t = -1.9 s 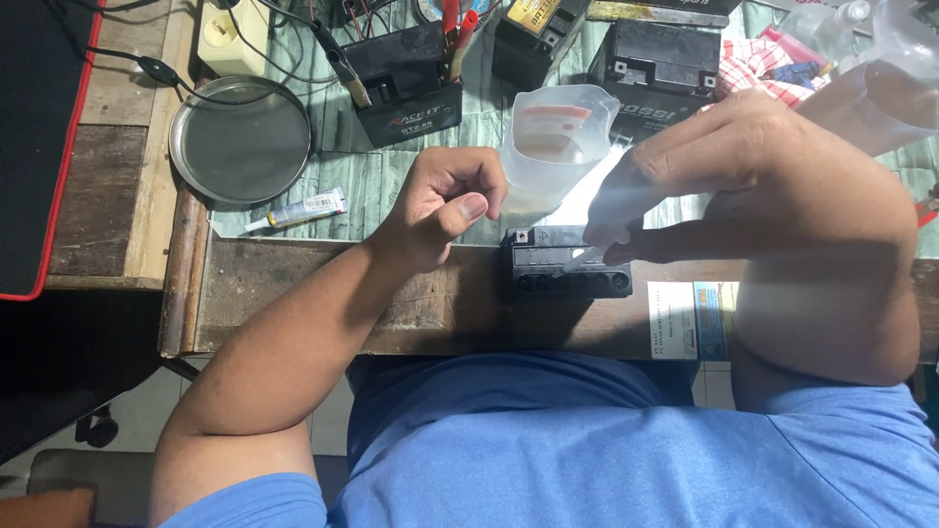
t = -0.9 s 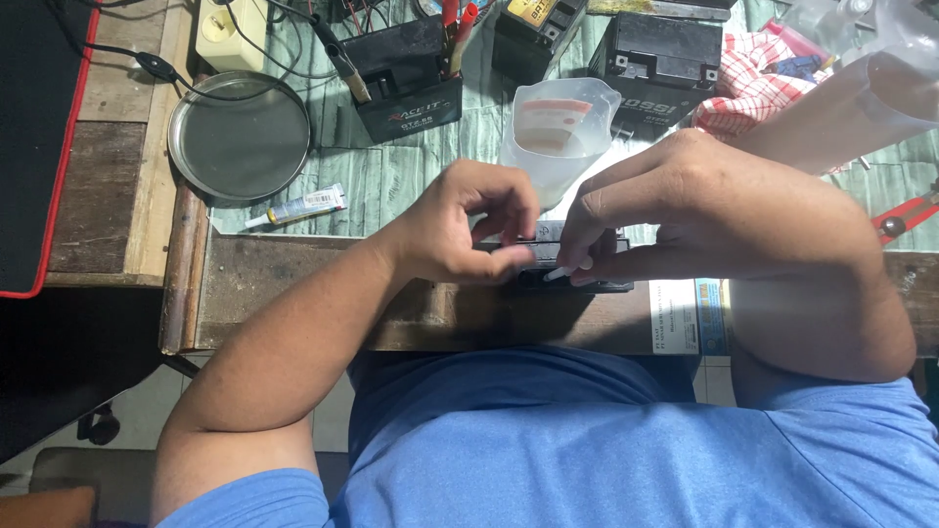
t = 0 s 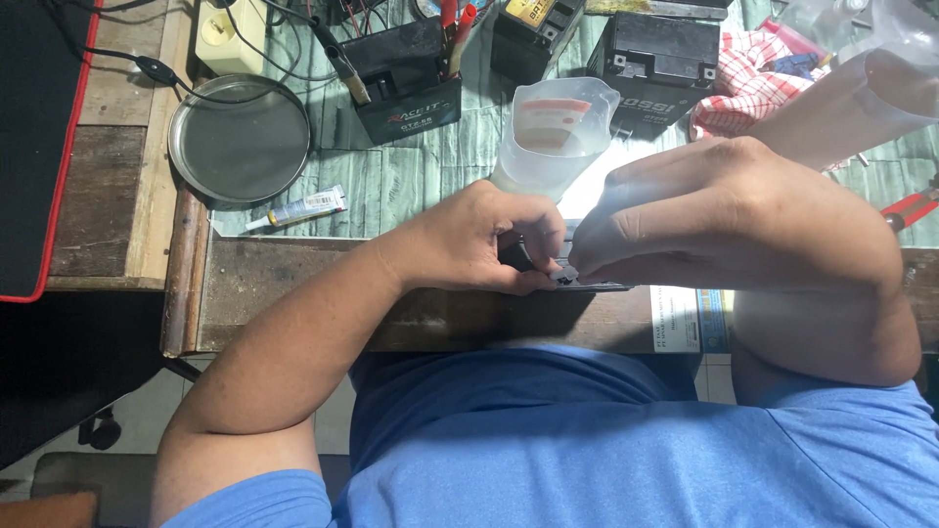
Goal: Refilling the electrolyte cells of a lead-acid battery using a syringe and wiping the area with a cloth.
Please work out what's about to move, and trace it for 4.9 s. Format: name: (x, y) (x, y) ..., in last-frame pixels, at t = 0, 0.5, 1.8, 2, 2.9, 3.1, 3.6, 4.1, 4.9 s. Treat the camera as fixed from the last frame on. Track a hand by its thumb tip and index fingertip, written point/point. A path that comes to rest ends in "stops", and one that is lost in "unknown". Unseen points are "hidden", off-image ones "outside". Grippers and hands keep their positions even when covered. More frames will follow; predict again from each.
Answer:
small clear plastic syringe: (565, 271) (569, 264) (577, 263) (580, 263) (669, 264) (795, 158) (658, 87) (622, 102) (632, 264)
left hand: (549, 291)/(552, 261) (553, 289)/(543, 258) (545, 282)/(540, 260) (549, 284)/(540, 259) (527, 244)/(513, 236) (483, 186)/(483, 204) (485, 179)/(485, 196) (487, 184)/(488, 196) (494, 189)/(491, 201)
right hand: (599, 281)/(580, 270) (603, 260)/(595, 266) (615, 243)/(643, 232) (661, 304)/(632, 222) (841, 230)/(636, 250) outside/(805, 75) outside (672, 52)/(676, 30) (610, 258)/(642, 270)

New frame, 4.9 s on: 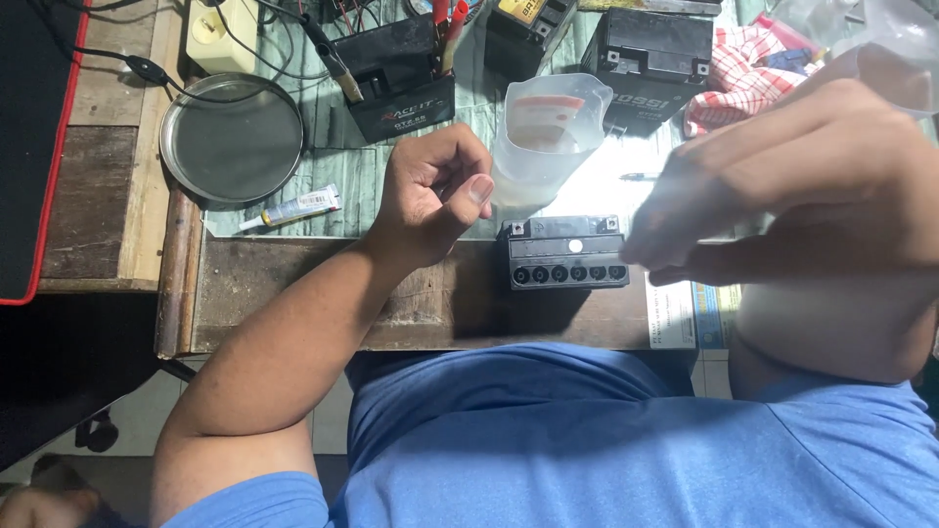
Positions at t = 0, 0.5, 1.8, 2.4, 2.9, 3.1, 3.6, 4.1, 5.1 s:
small clear plastic syringe: (628, 257) (573, 267) (564, 259) (554, 258) (556, 260) (557, 262) (550, 265) (559, 261) (564, 257)
left hand: (490, 184)/(486, 196) (494, 190)/(485, 199) (501, 197)/(490, 205) (543, 281)/(541, 250) (539, 284)/(542, 261) (540, 289)/(546, 259) (539, 287)/(544, 262) (539, 284)/(545, 264) (542, 279)/(544, 264)
right hand: (606, 251)/(638, 263) (598, 269)/(597, 265) (562, 275)/(587, 253) (550, 273)/(539, 247) (569, 282)/(547, 254) (581, 280)/(563, 258) (571, 273)/(551, 255) (590, 266)/(591, 249) (623, 239)/(606, 229)

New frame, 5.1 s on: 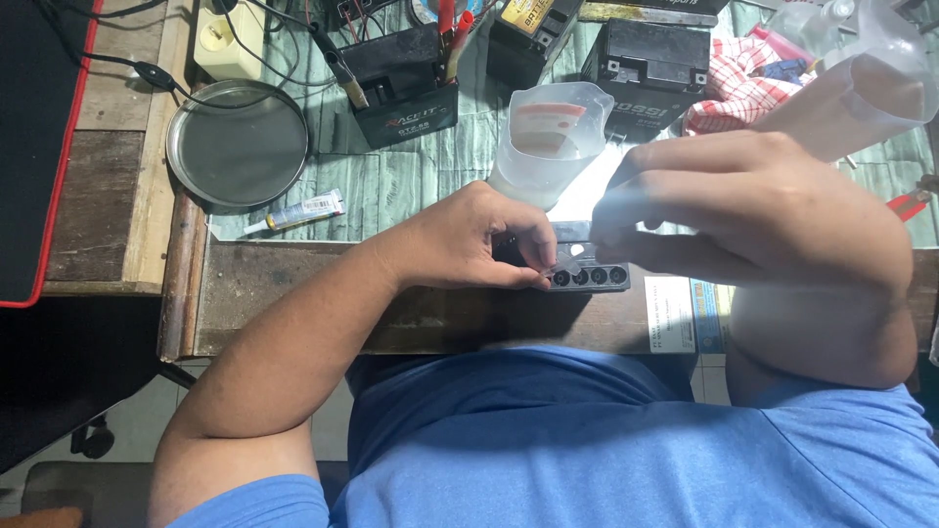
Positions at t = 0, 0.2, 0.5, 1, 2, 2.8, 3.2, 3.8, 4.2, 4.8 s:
left hand: (544, 284)/(547, 270) (541, 287)/(549, 269) (538, 288)/(547, 267) (543, 280)/(557, 267) (542, 281)/(558, 267) (540, 290)/(558, 243) (536, 284)/(546, 247) (535, 283)/(543, 251) (538, 285)/(538, 255) (534, 282)/(535, 256)
right hand: (625, 244)/(608, 234) (602, 244)/(605, 238) (586, 257)/(594, 257) (575, 281)/(569, 266) (585, 277)/(575, 266) (585, 279)/(584, 268) (611, 266)/(587, 267) (638, 266)/(597, 273) (626, 258)/(592, 261) (629, 264)/(609, 250)

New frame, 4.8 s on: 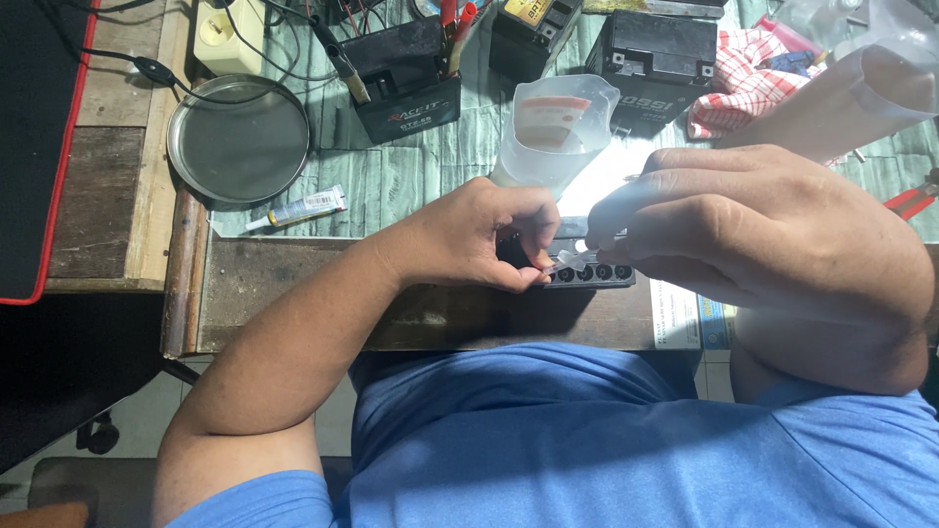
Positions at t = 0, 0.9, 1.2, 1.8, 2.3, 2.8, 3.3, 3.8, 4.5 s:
left hand: (537, 278)/(539, 251) (538, 279)/(537, 252) (538, 278)/(542, 252) (541, 277)/(541, 253) (536, 279)/(545, 250) (554, 280)/(564, 272) stops
right hand: (636, 259)/(616, 244) (638, 245)/(652, 233) (633, 254)/(609, 243) (604, 271)/(597, 265) (588, 284)/(579, 274) (588, 275)/(584, 265) (607, 273)/(588, 251) (617, 270)/(593, 249) (640, 250)/(626, 238)

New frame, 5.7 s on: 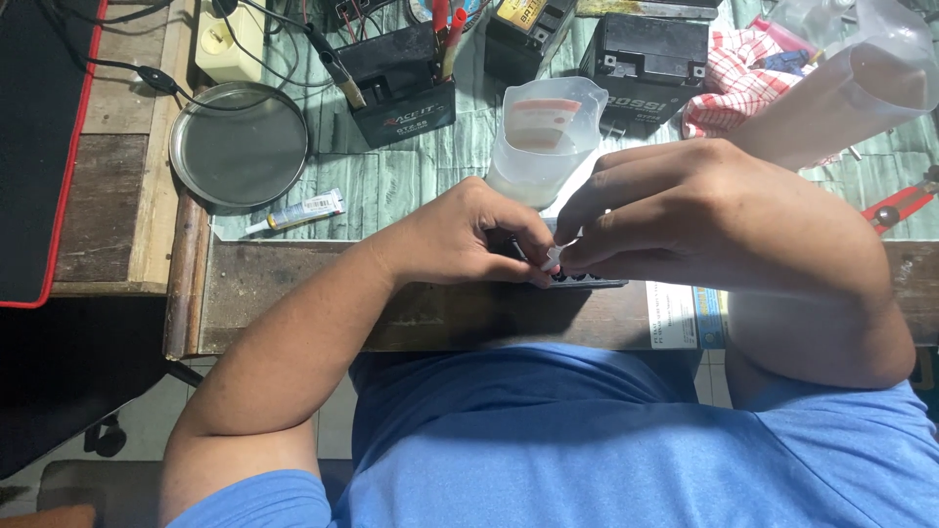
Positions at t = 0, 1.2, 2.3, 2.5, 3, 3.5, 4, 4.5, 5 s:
right hand: (576, 281)/(567, 268) (589, 262)/(566, 243) (593, 262)/(577, 223) (582, 253)/(571, 240) (582, 256)/(569, 238) (583, 251)/(577, 236) (580, 262)/(558, 249) (578, 267)/(571, 249) (580, 260)/(569, 247)

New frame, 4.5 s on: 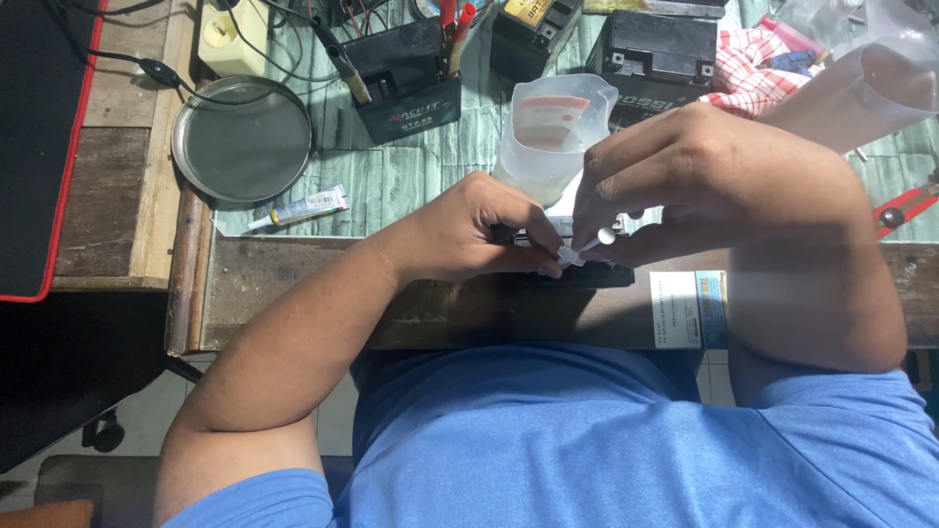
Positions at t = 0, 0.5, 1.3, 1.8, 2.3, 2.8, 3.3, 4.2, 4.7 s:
small clear plastic syringe: (574, 254) (573, 253) (576, 252) (576, 250) (575, 256) (569, 257) (584, 253) (623, 93) (594, 120)
left hand: (555, 272)/(563, 263) (553, 277)/(563, 263) (550, 281)/(542, 238) (550, 279)/(541, 245) (553, 280)/(556, 246) (550, 287)/(541, 248) (495, 206)/(506, 209) (467, 146)/(478, 171) (469, 152)/(477, 174)
right hand: (587, 266)/(580, 248) (589, 259)/(577, 246) (587, 252)/(582, 246) (591, 245)/(588, 243) (639, 217)/(525, 221) (612, 235)/(535, 211) (647, 213)/(551, 198) (729, 14)/(640, 24) (640, 72)/(635, 45)

